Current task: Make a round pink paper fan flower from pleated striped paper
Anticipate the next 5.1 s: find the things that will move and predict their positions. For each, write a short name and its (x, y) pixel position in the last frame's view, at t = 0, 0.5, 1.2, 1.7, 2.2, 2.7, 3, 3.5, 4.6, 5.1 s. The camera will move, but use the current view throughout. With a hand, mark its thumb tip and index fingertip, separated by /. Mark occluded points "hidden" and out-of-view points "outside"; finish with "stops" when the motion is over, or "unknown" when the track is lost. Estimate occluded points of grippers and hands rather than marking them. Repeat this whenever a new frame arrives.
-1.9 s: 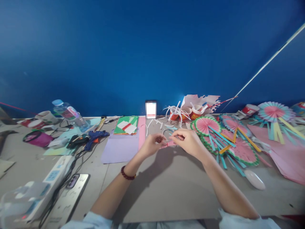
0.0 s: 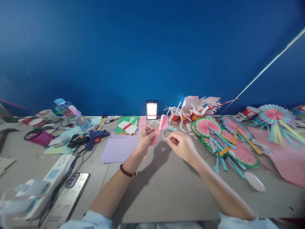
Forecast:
pink and blue pleated paper fan: (160, 130) (159, 130) (178, 160) (175, 158) (167, 146) (162, 137) (160, 133) (158, 130) (177, 162) (171, 151)
left hand: (159, 131)/(152, 131) (159, 130)/(151, 131) (172, 157)/(166, 155) (166, 154)/(167, 156) (167, 146)/(160, 144) (163, 137)/(154, 136) (160, 133)/(151, 133) (158, 130)/(148, 132) (171, 157)/(169, 156) (165, 149)/(164, 148)
right hand: (169, 139)/(171, 144) (169, 137)/(171, 142) (168, 146)/(169, 147) (168, 140)/(170, 143) (169, 138)/(170, 142) (168, 136)/(166, 139) (167, 137)/(167, 141) (166, 135)/(167, 139) (168, 146)/(168, 148) (170, 139)/(171, 142)

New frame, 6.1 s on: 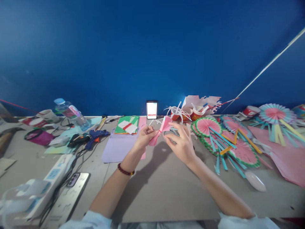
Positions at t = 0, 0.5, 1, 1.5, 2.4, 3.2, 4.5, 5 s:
pink and blue pleated paper fan: (161, 131) (163, 132) (165, 134) (165, 134) (167, 131) (159, 130) (162, 135) (163, 136)
left hand: (160, 131)/(152, 132) (161, 132)/(156, 132) (164, 135)/(161, 133) (165, 135)/(162, 134) (166, 135)/(165, 133) (161, 130)/(161, 132) (163, 136)/(163, 136) (164, 134)/(161, 136)

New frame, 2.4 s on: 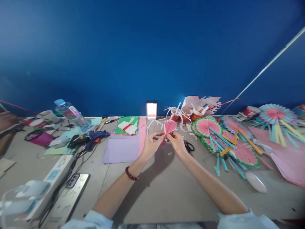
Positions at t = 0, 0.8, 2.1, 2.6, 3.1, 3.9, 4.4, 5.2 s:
pink and blue pleated paper fan: (167, 132) (159, 130) (162, 135) (163, 137) (163, 140) (159, 143) (158, 147) (158, 148)
left hand: (166, 136)/(165, 134) (161, 131)/(161, 133) (163, 137)/(163, 137) (164, 135)/(161, 136) (162, 138)/(161, 136) (159, 140)/(158, 142) (157, 147)/(158, 147) (156, 145)/(158, 144)
right hand: (166, 135)/(166, 136) (165, 133)/(165, 135) (166, 135)/(163, 136) (165, 135)/(164, 136) (163, 137)/(162, 139) (160, 140)/(158, 141) (158, 144)/(155, 145) (158, 145)/(155, 145)

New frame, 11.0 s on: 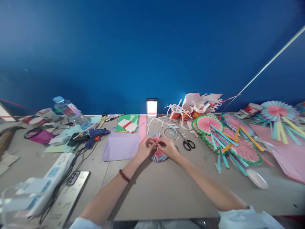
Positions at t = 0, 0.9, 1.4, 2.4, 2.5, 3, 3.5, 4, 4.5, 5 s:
left hand: (158, 143)/(154, 141) (157, 144)/(155, 142) (155, 143)/(155, 142) (153, 146)/(156, 144) (153, 146)/(156, 144) (154, 144)/(155, 146) (154, 145)/(154, 147) (154, 145)/(153, 146) (154, 145)/(154, 146) (156, 145)/(156, 146)

